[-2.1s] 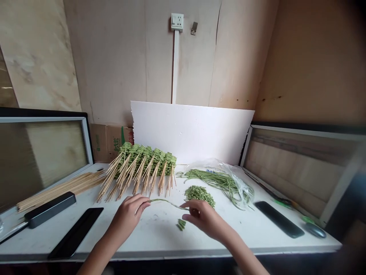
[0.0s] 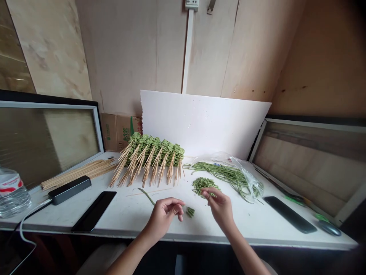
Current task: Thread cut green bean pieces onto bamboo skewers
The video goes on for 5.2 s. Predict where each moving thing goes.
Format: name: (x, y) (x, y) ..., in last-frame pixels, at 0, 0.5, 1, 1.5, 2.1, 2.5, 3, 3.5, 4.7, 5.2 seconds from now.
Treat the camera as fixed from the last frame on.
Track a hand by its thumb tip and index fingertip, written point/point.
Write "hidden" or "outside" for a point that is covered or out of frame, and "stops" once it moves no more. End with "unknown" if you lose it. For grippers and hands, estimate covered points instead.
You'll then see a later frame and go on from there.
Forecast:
left hand: (183, 203)/(185, 206) (180, 199)/(178, 192) (182, 201)/(181, 196) (182, 204)/(184, 206) (179, 205)/(182, 204) (178, 204)/(181, 204) (182, 206)/(183, 210) (183, 206)/(184, 197) (183, 208)/(187, 215) (178, 201)/(182, 203)
right hand: (204, 192)/(201, 191) (210, 180)/(208, 182) (184, 203)/(184, 207) (185, 206)/(183, 204) (186, 204)/(185, 202) (185, 205)/(184, 202) (184, 208)/(182, 210) (196, 201)/(199, 205) (186, 208)/(184, 211) (198, 195)/(199, 196)

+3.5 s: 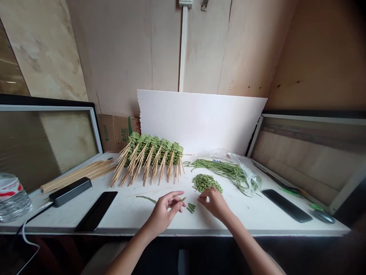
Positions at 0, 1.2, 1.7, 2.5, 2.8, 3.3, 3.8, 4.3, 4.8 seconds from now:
long green bean: (158, 202) (159, 210) (152, 207) (154, 207) (154, 207) (156, 212) (162, 208) (162, 207) (158, 213)
left hand: (184, 202)/(185, 193) (184, 203)/(188, 210) (179, 197)/(182, 199) (182, 203)/(184, 204) (183, 204)/(184, 204) (184, 205)/(184, 204) (183, 205)/(183, 203) (185, 205)/(185, 203) (181, 207)/(185, 215)
right hand: (197, 197)/(200, 201) (187, 204)/(184, 206) (198, 191)/(199, 192) (202, 200)/(202, 202) (203, 203)/(200, 205) (202, 194)/(200, 200) (190, 198)/(186, 200) (186, 202)/(185, 205) (186, 206)/(185, 211)

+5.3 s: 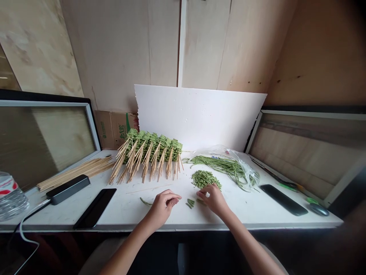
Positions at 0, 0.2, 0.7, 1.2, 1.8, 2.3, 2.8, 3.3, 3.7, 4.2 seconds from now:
long green bean: (156, 205) (155, 204) (156, 206) (169, 202) (163, 205) (169, 198) (175, 202) (175, 204) (169, 200) (171, 199)
left hand: (179, 197)/(183, 198) (179, 197)/(182, 198) (180, 200)/(184, 197) (179, 199)/(181, 198) (179, 199)/(184, 202) (176, 194)/(181, 194) (183, 201)/(184, 192) (182, 202)/(187, 208) (179, 195)/(183, 196) (179, 199)/(182, 196)
right hand: (197, 190)/(198, 194) (197, 193)/(200, 199) (195, 189)/(195, 196) (188, 196)/(186, 196) (190, 196)/(190, 200) (198, 189)/(200, 199) (187, 200)/(185, 199) (187, 200)/(184, 205) (196, 190)/(197, 192) (198, 189)/(199, 195)

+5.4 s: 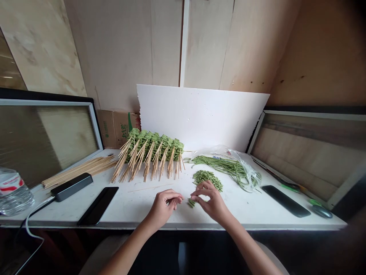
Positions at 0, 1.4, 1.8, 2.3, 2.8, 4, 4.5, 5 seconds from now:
long green bean: (173, 200) (182, 202) (178, 205) (179, 201) (183, 204) (192, 190) (204, 184) (193, 191)
left hand: (181, 197)/(185, 201) (183, 200)/(187, 201) (181, 206)/(186, 215) (183, 202)/(185, 197) (186, 207)/(189, 194) unknown
right hand: (192, 197)/(191, 198) (188, 202)/(188, 200) (190, 203)/(189, 208) (198, 192)/(200, 196) (189, 203)/(187, 203) (196, 191)/(197, 192) (203, 184)/(202, 185) (198, 194)/(198, 190)

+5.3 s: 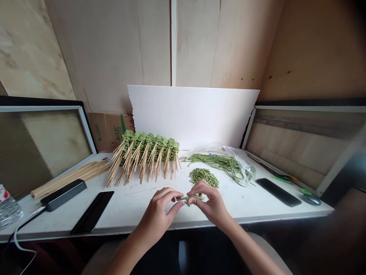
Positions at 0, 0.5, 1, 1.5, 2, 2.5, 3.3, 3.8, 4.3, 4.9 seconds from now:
bamboo skewer: (145, 190) (145, 190) (145, 190) (145, 190) (145, 190) (145, 190) (145, 190) (145, 190) (145, 190) (151, 183)
left hand: (183, 202)/(185, 196) (181, 201)/(185, 198) (186, 207)/(187, 199) (182, 203)/(185, 207) (184, 200)/(186, 211) (178, 192)/(180, 195) (185, 205)/(187, 189) (149, 190)/(152, 186) (145, 191)/(146, 194) (149, 185)/(153, 185)
right hand: (188, 200)/(188, 197) (188, 202)/(188, 200) (188, 200)/(188, 201) (188, 202)/(186, 206) (186, 200)/(186, 202) (186, 196)/(185, 196) (184, 195)/(185, 195) (202, 172)/(200, 173) unknown

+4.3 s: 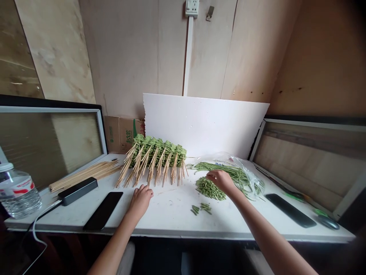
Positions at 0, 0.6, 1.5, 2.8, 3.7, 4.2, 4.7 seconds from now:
bamboo skewer: (157, 193) (165, 187) (164, 181) (191, 191) (189, 193) (190, 192) (194, 195)
cut green bean piece: hidden hidden (198, 183) (209, 186) (209, 189) (212, 188) (214, 189)
left hand: (152, 194)/(152, 198) (157, 189)/(161, 189) (158, 184)/(160, 188) (176, 196)/(178, 200) (174, 196)/(177, 200) (176, 196)/(176, 199) (174, 196)/(176, 202)

